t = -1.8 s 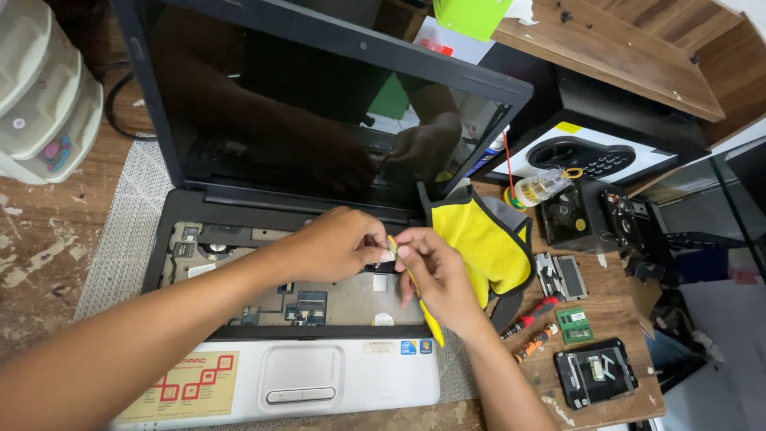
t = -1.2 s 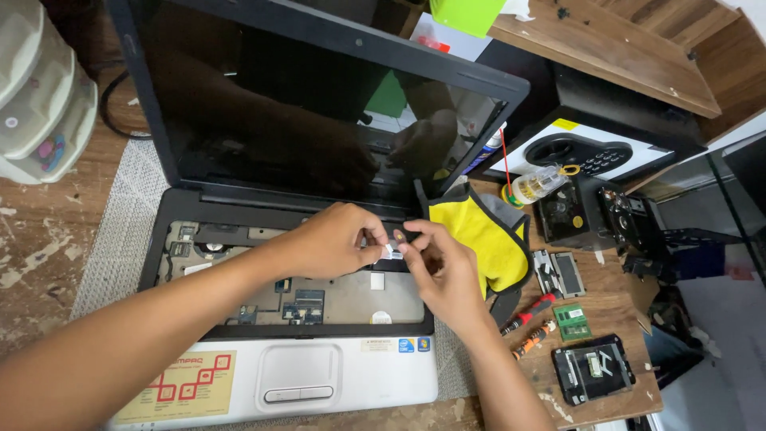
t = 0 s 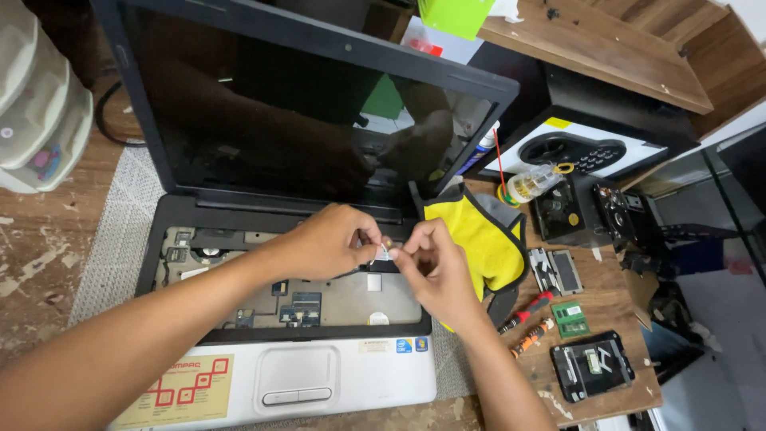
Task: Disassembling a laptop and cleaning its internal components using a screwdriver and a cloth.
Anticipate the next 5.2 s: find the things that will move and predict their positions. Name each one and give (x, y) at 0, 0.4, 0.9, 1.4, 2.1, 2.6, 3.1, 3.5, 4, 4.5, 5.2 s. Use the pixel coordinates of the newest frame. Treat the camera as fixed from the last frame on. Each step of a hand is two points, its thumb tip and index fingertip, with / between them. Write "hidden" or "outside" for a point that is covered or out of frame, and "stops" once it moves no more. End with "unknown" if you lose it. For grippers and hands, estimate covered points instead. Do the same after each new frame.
yellow toothbrush: (419, 280) (420, 278) (425, 271) (418, 275) (395, 250) (401, 252) (417, 303) (410, 297) (412, 294) (392, 258) (384, 258)
right hand: (395, 254)/(411, 248) (393, 256)/(410, 251) (398, 250)/(416, 247) (392, 253)/(411, 255) (397, 247)/(387, 236) (400, 244)/(389, 235) (395, 252)/(384, 243) (392, 259)/(381, 247) (395, 255)/(382, 246) (403, 256)/(386, 248) (396, 258)/(381, 251)

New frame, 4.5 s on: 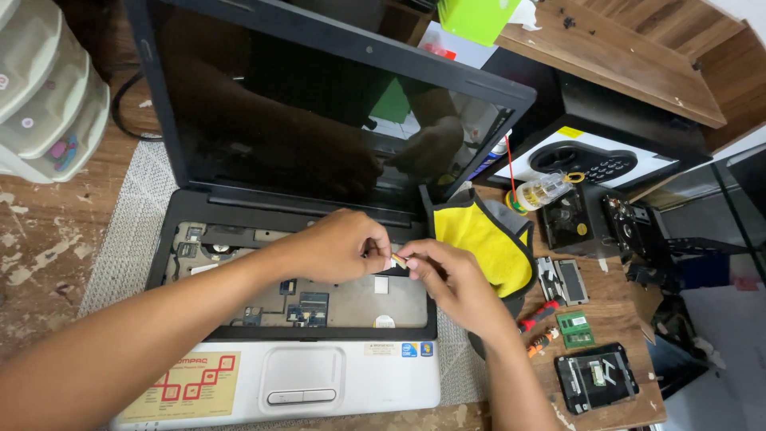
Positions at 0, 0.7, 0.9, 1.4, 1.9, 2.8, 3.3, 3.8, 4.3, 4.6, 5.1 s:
yellow toothbrush: (402, 261) (394, 260) (404, 258) (397, 260) (420, 275) (439, 271) (420, 302) (425, 295) (426, 296) (428, 295) (431, 292)
right hand: (413, 260)/(396, 251) (407, 261)/(391, 254) (412, 260)/(396, 252) (403, 262)/(390, 255) (398, 275)/(394, 270) (408, 258)/(411, 260) (406, 259)/(397, 248) (413, 252)/(406, 239) (409, 257)/(405, 241) stops

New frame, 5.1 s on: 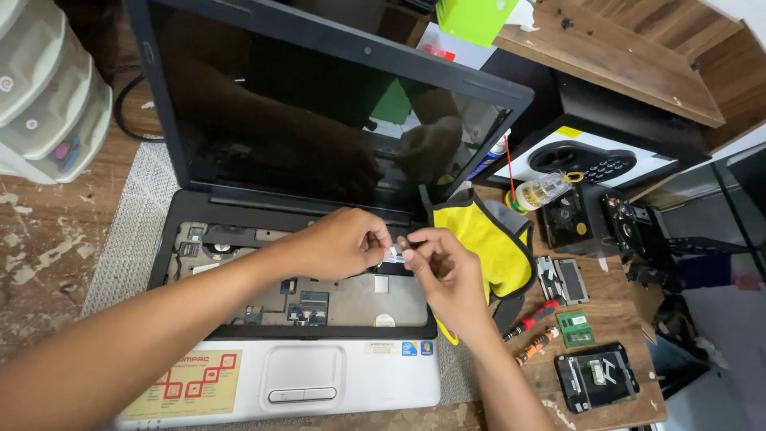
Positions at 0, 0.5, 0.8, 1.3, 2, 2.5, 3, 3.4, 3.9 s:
yellow toothbrush: (430, 291) (426, 289) (426, 294) (428, 292) (432, 281) (434, 272) (425, 297) (425, 300) (432, 296)
right hand: (406, 256)/(406, 241) (398, 260)/(402, 247) (398, 259)/(404, 251) (404, 256)/(413, 250) (397, 263)/(410, 262) (413, 249)/(417, 245) (409, 250)/(401, 241) (404, 254)/(395, 244) (419, 252)/(412, 239)

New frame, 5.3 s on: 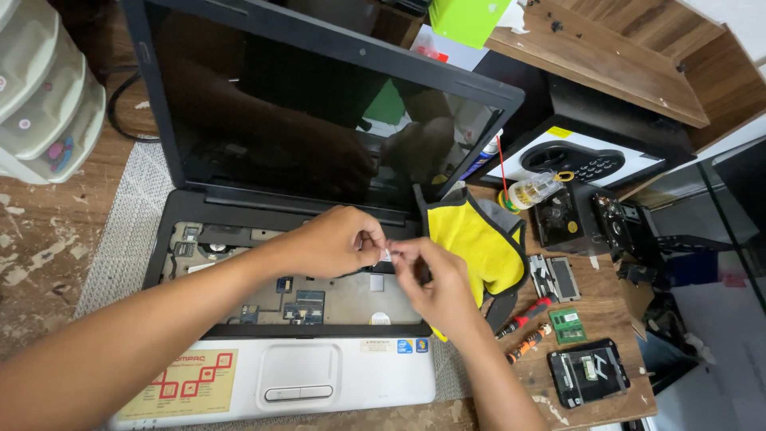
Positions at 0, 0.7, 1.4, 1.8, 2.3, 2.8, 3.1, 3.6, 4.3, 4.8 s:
yellow toothbrush: (423, 293) (417, 297) (417, 307) (418, 307) (415, 310) (410, 306) (417, 301) (422, 296) (418, 304) (425, 299)
right hand: (396, 259)/(391, 249) (404, 252)/(396, 243) (399, 269)/(393, 259) (403, 273)/(398, 263) (401, 274)/(398, 267) (398, 270)/(397, 267) (402, 262)/(399, 259) (400, 264)/(400, 264) (402, 255)/(390, 245) (407, 253)/(396, 245)

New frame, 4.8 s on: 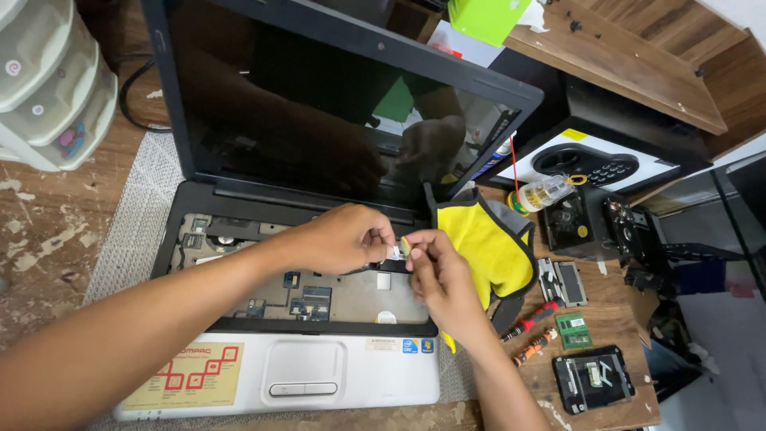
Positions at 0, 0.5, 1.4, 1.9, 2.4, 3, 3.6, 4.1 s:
yellow toothbrush: (432, 300) (405, 258) (438, 268) (441, 273) (435, 281) (442, 261) (423, 301) (457, 315)
black laptop cable with white connector: (389, 255) (391, 259) (387, 257) (388, 259) (388, 259) (388, 256) (383, 261) (371, 268)
right hand: (416, 253)/(404, 244) (416, 255)/(400, 246) (413, 267)/(399, 255) (413, 271)/(402, 269) (405, 271)/(396, 267) (418, 254)/(417, 250) (407, 257)/(403, 256) (446, 276)/(448, 265)

